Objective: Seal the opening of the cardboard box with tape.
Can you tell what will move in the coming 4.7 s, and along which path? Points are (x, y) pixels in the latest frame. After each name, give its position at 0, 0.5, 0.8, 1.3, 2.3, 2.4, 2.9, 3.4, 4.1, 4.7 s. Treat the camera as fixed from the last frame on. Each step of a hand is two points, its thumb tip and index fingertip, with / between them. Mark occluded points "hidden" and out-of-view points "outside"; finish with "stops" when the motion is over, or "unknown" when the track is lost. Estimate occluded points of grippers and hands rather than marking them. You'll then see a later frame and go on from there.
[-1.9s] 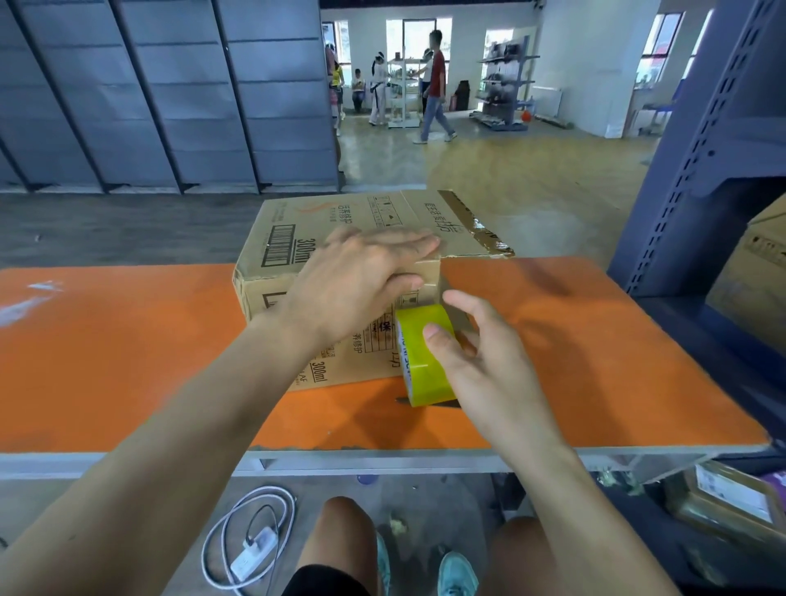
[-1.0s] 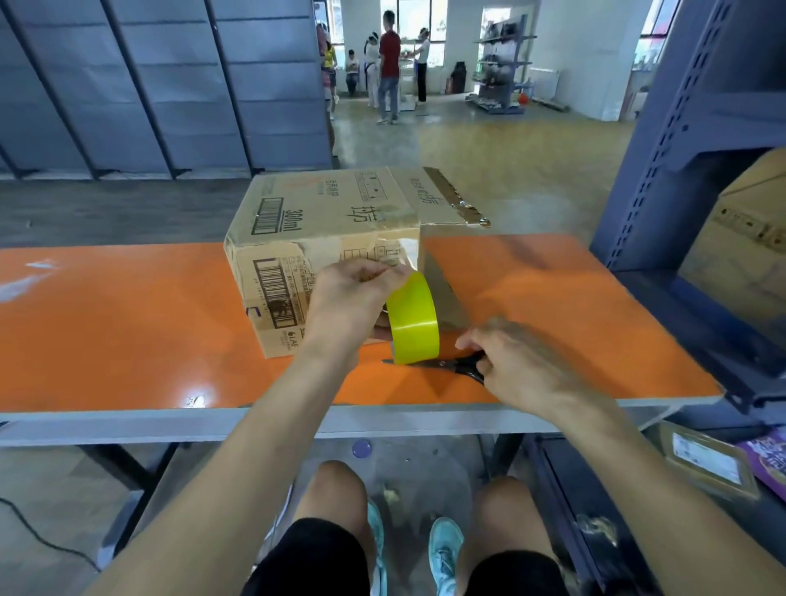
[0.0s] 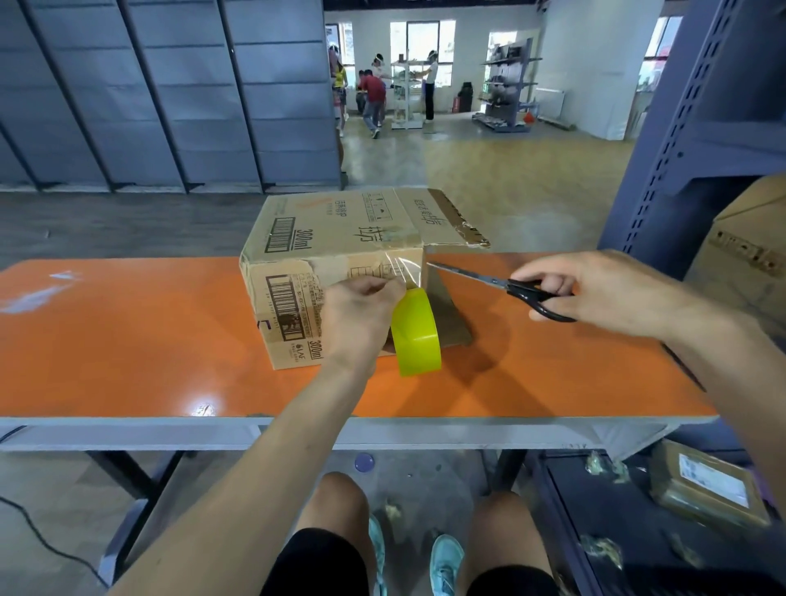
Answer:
yellow tape roll: (416, 332) (412, 333) (412, 332) (410, 332) (405, 333) (404, 333) (379, 361) (374, 347) (378, 312) (385, 339)
black-handled scissors: (513, 289) (498, 286) (515, 301) (494, 361) (506, 362) stops
left hand: (403, 277)/(408, 291) (401, 277)/(408, 289) (400, 278)/(406, 292) (399, 274)/(403, 290) (399, 275)/(393, 297) (400, 275)/(393, 299) (396, 310)/(380, 312) (377, 288)/(385, 291) (362, 260)/(368, 258) (372, 203)/(377, 210)
right hand: (528, 311)/(505, 286) (509, 306)/(486, 288) (531, 315)/(511, 307) (520, 357)/(496, 359) (398, 254)/(394, 230) (398, 257)/(393, 231) (396, 282)/(393, 235) (396, 274)/(394, 233) (382, 288)/(386, 254) (385, 271)/(383, 271)

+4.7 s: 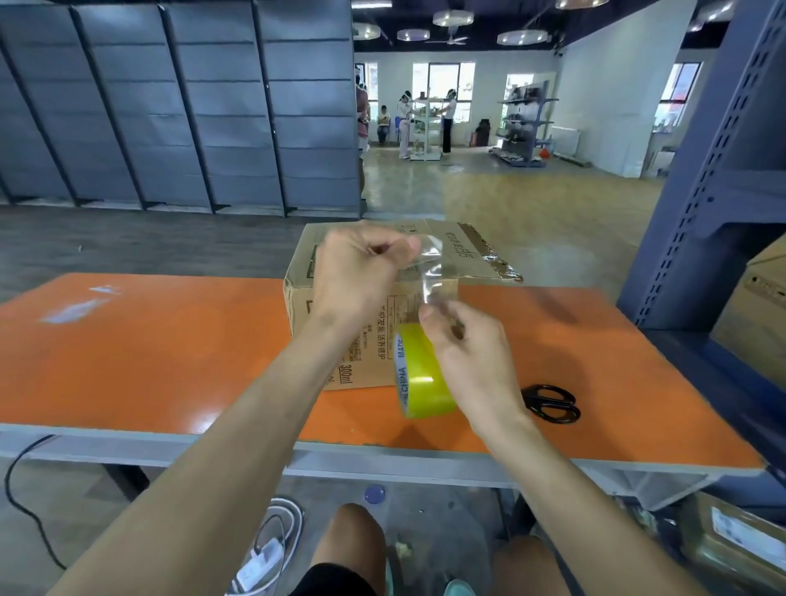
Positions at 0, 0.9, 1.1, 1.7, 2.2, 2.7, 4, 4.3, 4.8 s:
yellow tape roll: (422, 370) (413, 350) (414, 350) (412, 354) (413, 353) (413, 356) (409, 369) stops
black-handled scissors: (544, 401) (544, 401) (544, 401) (544, 401) (544, 401) (544, 401) (518, 399) (522, 396) (508, 331)
left hand: (416, 238)/(422, 245) (409, 241)/(402, 257) (408, 242)/(393, 256) (416, 263)/(421, 273) (410, 279)/(414, 264) (400, 299)/(401, 317) (403, 317)/(411, 324) stops
right hand: (426, 303)/(421, 302) (422, 291)/(417, 290) (423, 295)/(419, 293) (415, 305)/(423, 292) (411, 328)/(427, 299) (403, 341)/(414, 333) (555, 407)/(522, 388) (558, 399)/(529, 387) (524, 348)/(495, 326)

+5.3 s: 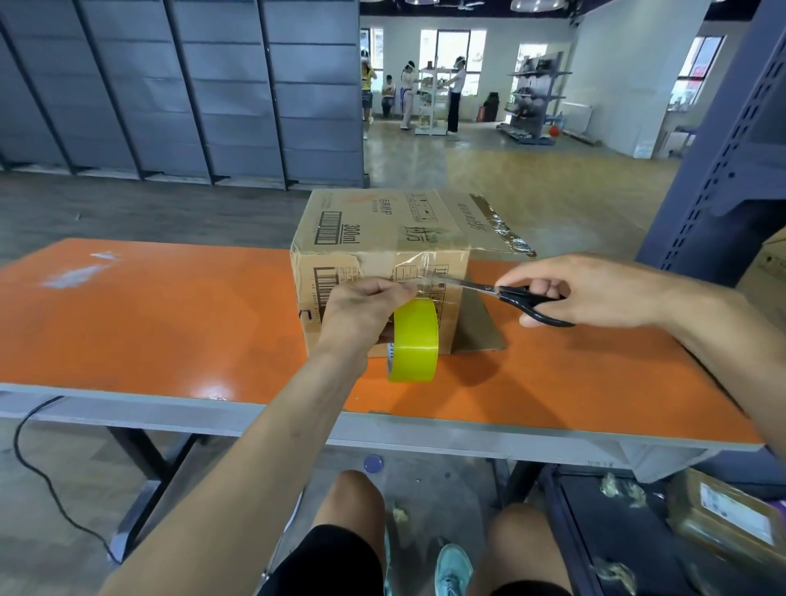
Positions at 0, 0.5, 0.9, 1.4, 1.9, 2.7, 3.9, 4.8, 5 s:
yellow tape roll: (414, 340) (415, 341) (414, 339) (414, 340) (413, 341) (391, 352) (404, 339) (376, 307) (376, 309)
black-handled scissors: (510, 295) (506, 287) (538, 336) (523, 360) stops
left hand: (417, 286)/(415, 295) (418, 288)/(414, 296) (419, 285)/(417, 293) (417, 285)/(415, 292) (418, 287)/(416, 295) (395, 302)/(398, 302) (403, 212)/(403, 214) (385, 210)/(377, 221) (385, 214)/(380, 224)
right hand: (516, 322)/(490, 292) (517, 308)/(487, 282) (559, 347)/(531, 334) (455, 276)/(451, 286) (417, 252)/(421, 237) (409, 274)/(418, 239) (399, 275)/(390, 284) (376, 251)/(372, 261) (378, 254)/(373, 261)

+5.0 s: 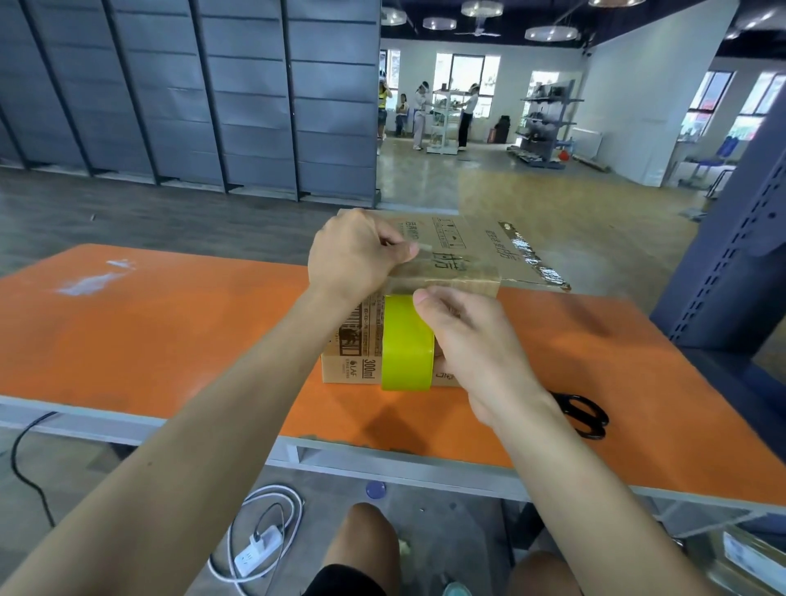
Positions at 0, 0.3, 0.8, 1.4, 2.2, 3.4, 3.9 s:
yellow tape roll: (408, 343) (408, 343) (409, 347) (422, 354) (414, 374) (421, 366) (419, 367)
black-handled scissors: (577, 413) (577, 413) (577, 413) (577, 413) (577, 413) (556, 416) (570, 372)
left hand: (417, 242)/(411, 252) (416, 245)/(398, 225) (422, 261)/(425, 265) (391, 232)/(377, 272) (405, 306)/(415, 320) (408, 310)/(417, 322) (405, 313)/(416, 324)
right hand: (413, 286)/(405, 291) (411, 285)/(408, 286) (418, 291)/(414, 288) (432, 304)/(432, 291) (409, 315)/(414, 323) (576, 424)/(569, 419) (574, 376)/(546, 359)

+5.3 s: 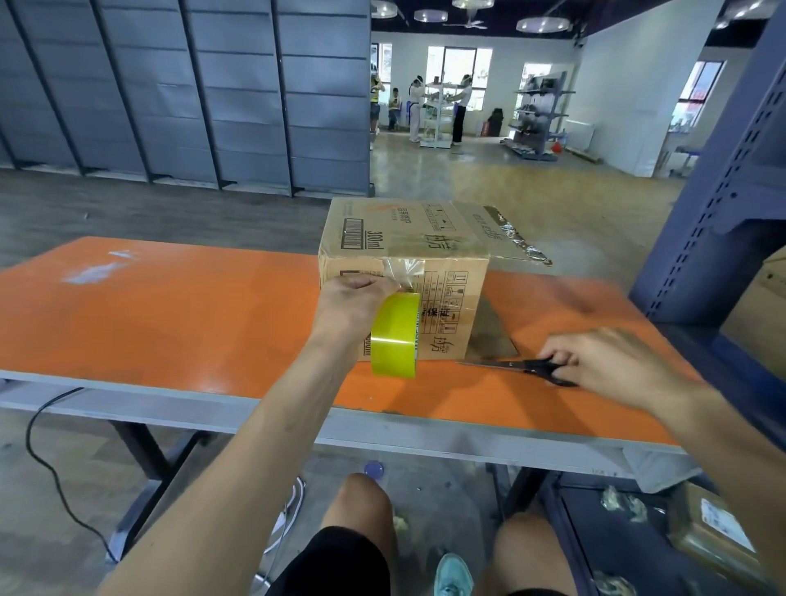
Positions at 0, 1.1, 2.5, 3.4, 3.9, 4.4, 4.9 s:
yellow tape roll: (394, 334) (392, 338) (397, 338) (411, 355) (419, 345) (415, 351) (412, 353)
left hand: (397, 285)/(397, 288) (400, 289)/(394, 300) (396, 282)/(404, 284) (390, 204)/(402, 206) (399, 212)/(395, 221) (394, 229)/(375, 214) (407, 244)/(414, 249)
right hand: (556, 374)/(540, 370) (401, 256)/(406, 240) (460, 289)/(445, 242) (423, 278)/(428, 274) (421, 283)/(413, 284) (418, 292)/(410, 290) (414, 293)/(407, 292)

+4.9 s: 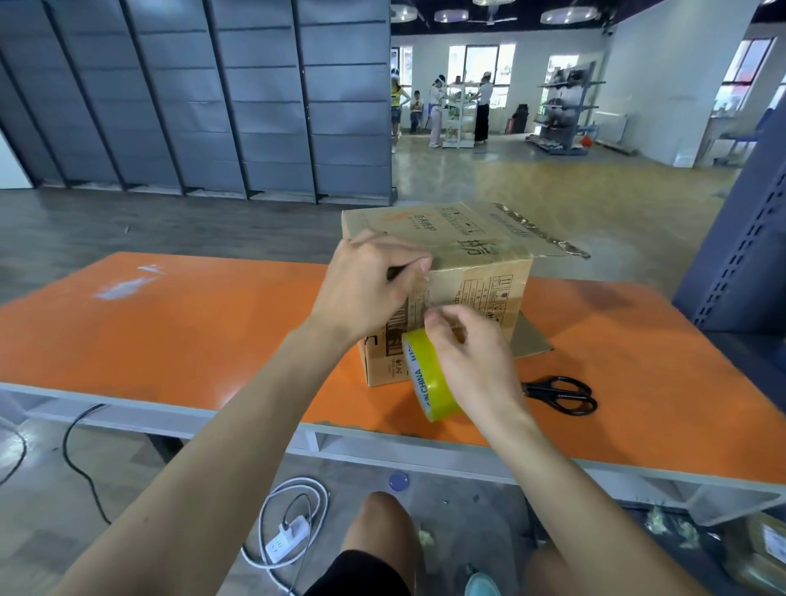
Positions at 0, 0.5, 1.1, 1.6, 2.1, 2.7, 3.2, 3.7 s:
yellow tape roll: (431, 374) (427, 371) (439, 369) (440, 369) (401, 360) (409, 360) (409, 363) (390, 371)
black-handled scissors: (553, 393) (553, 393) (553, 393) (536, 399) (526, 395) (519, 340) (488, 315) (509, 348)
left hand: (424, 257)/(431, 261) (407, 263)/(406, 248) (422, 318)/(433, 327) (425, 316)/(437, 327) (394, 310)/(411, 313) (401, 310)/(409, 312) (407, 311)/(408, 319) (401, 322)/(402, 329)
right hand: (432, 309)/(424, 307) (433, 311)/(429, 306) (516, 366)/(490, 357) (582, 404)/(530, 384) (550, 417)/(513, 384) (542, 356)/(512, 347) (496, 338)/(477, 319) (535, 363)/(507, 336)

